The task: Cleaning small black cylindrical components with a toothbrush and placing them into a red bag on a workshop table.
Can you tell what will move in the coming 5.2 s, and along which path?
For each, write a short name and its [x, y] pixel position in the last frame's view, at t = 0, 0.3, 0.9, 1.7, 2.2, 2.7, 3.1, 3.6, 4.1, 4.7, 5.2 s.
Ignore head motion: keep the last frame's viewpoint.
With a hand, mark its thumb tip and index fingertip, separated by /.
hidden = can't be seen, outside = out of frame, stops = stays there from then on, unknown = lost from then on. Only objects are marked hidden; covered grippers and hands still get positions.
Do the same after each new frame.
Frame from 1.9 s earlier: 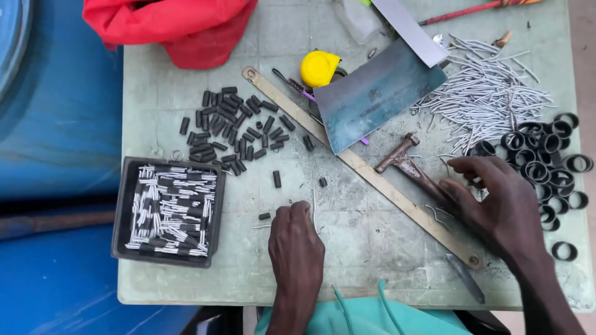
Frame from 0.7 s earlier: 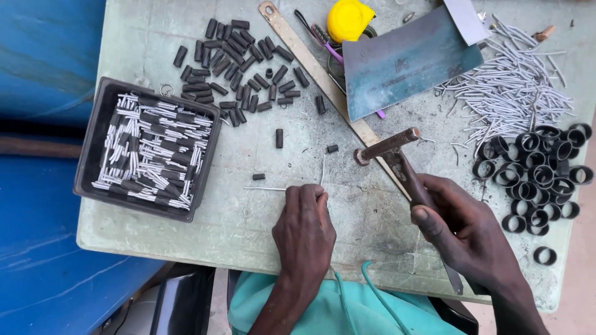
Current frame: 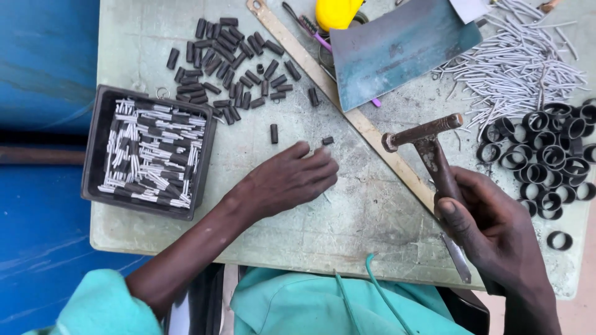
small rusty metal hammer: [443, 179] [440, 183] [396, 196] [351, 171] [397, 162] [421, 175] [422, 170] [403, 163] [419, 167] [405, 170] [398, 167]
thin bent wire piece: [325, 172] [327, 175] [313, 161] [303, 151] [310, 148] [361, 143] [364, 146] [358, 144] [364, 143] [361, 144] [359, 146]
left hand: [320, 172]/[325, 175] [292, 182]/[315, 173] [299, 174]/[295, 172] [280, 178]/[294, 161] [298, 155]/[299, 162] [351, 154]/[351, 150] [353, 155]/[352, 158] [348, 154]/[350, 149] [356, 151]/[353, 147] stops
right hand: [443, 205]/[435, 177] [439, 204]/[427, 179] [398, 218]/[390, 188] [357, 194]/[350, 154] [396, 181]/[406, 135] [419, 194]/[425, 153] [424, 191]/[430, 152] [408, 189]/[407, 151] [421, 190]/[427, 150] [414, 204]/[410, 174] [409, 202]/[403, 167]

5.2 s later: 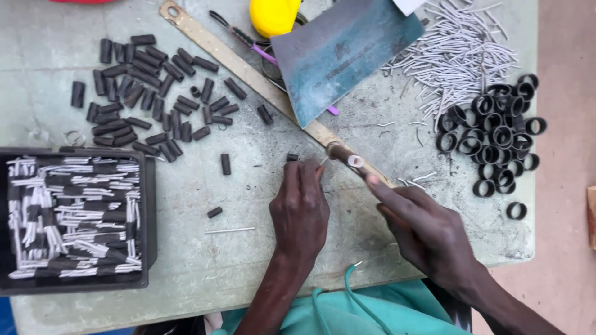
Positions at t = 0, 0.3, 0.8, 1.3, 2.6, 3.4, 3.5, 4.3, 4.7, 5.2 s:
small rusty metal hammer: [368, 179] [368, 179] [381, 171] [433, 170] [381, 180] [367, 179] [372, 184] [402, 192] [382, 202] [378, 184]
thin bent wire piece: [324, 161] [322, 161] [328, 154] hidden [328, 165] [324, 165] [323, 164] [319, 179] [309, 190] [314, 173]
left hand: [320, 167]/[319, 166] [318, 167]/[319, 166] [320, 167]/[322, 167] [334, 161]/[335, 163] [314, 178]/[317, 173] [308, 181]/[307, 172] [307, 181]/[307, 173] [290, 197]/[299, 203] [285, 199]/[287, 195] [285, 213]/[299, 194]
right hand: [385, 212]/[374, 181] [384, 209]/[374, 182] [394, 200]/[386, 175] [428, 191]/[441, 150] [389, 211]/[387, 179] [377, 214]/[370, 189] [382, 214]/[375, 196] [404, 216]/[409, 182] [379, 224]/[386, 177] [356, 208]/[378, 208]

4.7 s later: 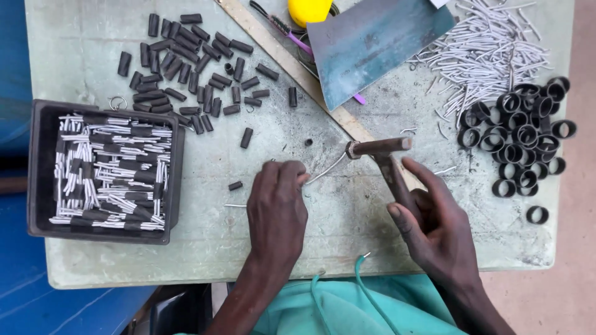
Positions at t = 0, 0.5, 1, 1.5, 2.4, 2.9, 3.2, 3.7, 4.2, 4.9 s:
small rusty metal hammer: [398, 186] [395, 168] [386, 174] [361, 174] [373, 180] [373, 179] [364, 181] [359, 179] [371, 177] [371, 186]
thin bent wire piece: [326, 170] [332, 156] [320, 159] [312, 165] [316, 160] [313, 169] [308, 170] [308, 169] [314, 169] [313, 173]
left hand: [302, 177]/[305, 173] [300, 193]/[315, 175] [300, 179]/[302, 178] [306, 182]/[306, 175] [301, 182]/[304, 179] [284, 190]/[295, 180] [276, 186]/[290, 186] [286, 185]/[293, 181] [288, 184]/[293, 181] [282, 197]/[297, 182]
right hand: [392, 207]/[403, 163] [371, 190]/[392, 192] [390, 194]/[388, 153] [377, 204]/[361, 171] [380, 204]/[371, 170] [378, 204]/[372, 170] [373, 208]/[365, 172] [370, 207]/[357, 172] [377, 203]/[370, 170] [375, 212]/[364, 184]

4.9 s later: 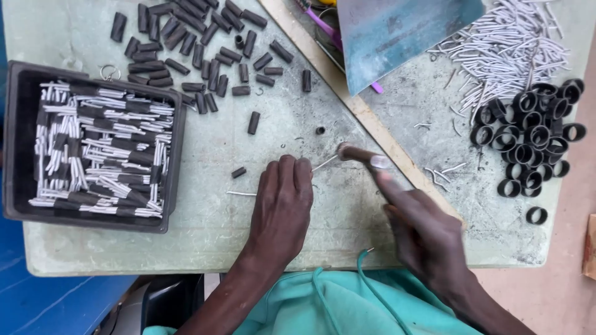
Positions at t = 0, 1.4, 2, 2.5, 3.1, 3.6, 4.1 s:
small rusty metal hammer: [384, 181] [437, 180] [402, 150] [406, 173] stops
left hand: [290, 188]/[307, 172] [280, 172]/[282, 156] [283, 183]/[287, 166] [291, 197]/[281, 178] [433, 191]/[439, 170] [322, 175]/[324, 152] [281, 180]/[279, 154]
right hand: [390, 208]/[383, 179] [429, 194]/[441, 167] [410, 168]/[420, 141] [527, 139]/[536, 112] [518, 130]/[522, 115] [496, 123]/[498, 108] [414, 130]/[428, 88]

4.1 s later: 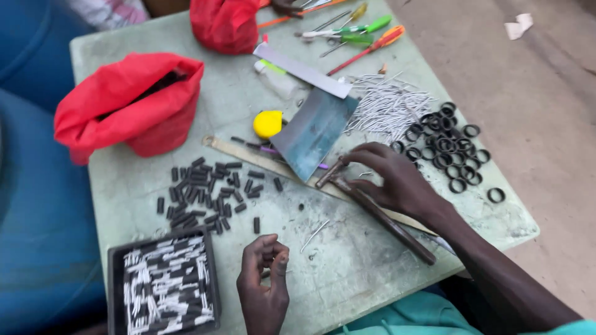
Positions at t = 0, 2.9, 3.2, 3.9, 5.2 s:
curved blue-grey sheet: [314, 132] [314, 132] [314, 132] [316, 93] [299, 85]
right hand: [347, 186]/[341, 161] [381, 91]/[367, 84] [382, 110]/[368, 90] [341, 102]/[339, 98] [302, 122]/[303, 69]

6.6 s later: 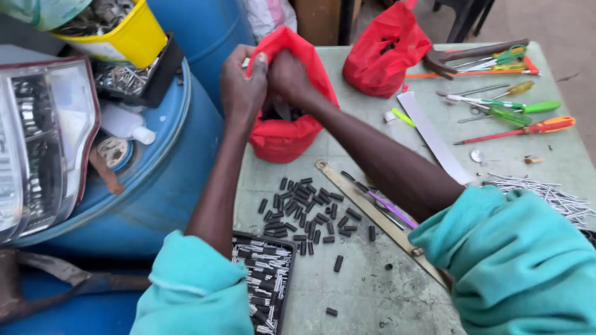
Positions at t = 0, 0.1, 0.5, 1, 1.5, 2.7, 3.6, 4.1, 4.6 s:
large red cloth bag: [291, 102] [290, 100] [281, 100] [266, 90] [277, 116] [264, 132] stops
black tray of wire bundles: [263, 279] [263, 279] [263, 279] [263, 279] [263, 279] [240, 286] [230, 304] [228, 306] [225, 309]
left hand: [259, 56]/[263, 64] [259, 60]/[262, 66] [290, 112]/[273, 81] [240, 85]/[244, 74] [268, 115]/[272, 91] [213, 330]/[181, 316] outside/[166, 334] unknown
right hand: [259, 68]/[270, 72] [259, 70]/[266, 75] [288, 96]/[290, 101] [323, 121]/[323, 81] [312, 159]/[315, 117] [297, 251]/[290, 240] [273, 239]/[281, 234] [371, 229]/[378, 221] [475, 242]/[473, 225]

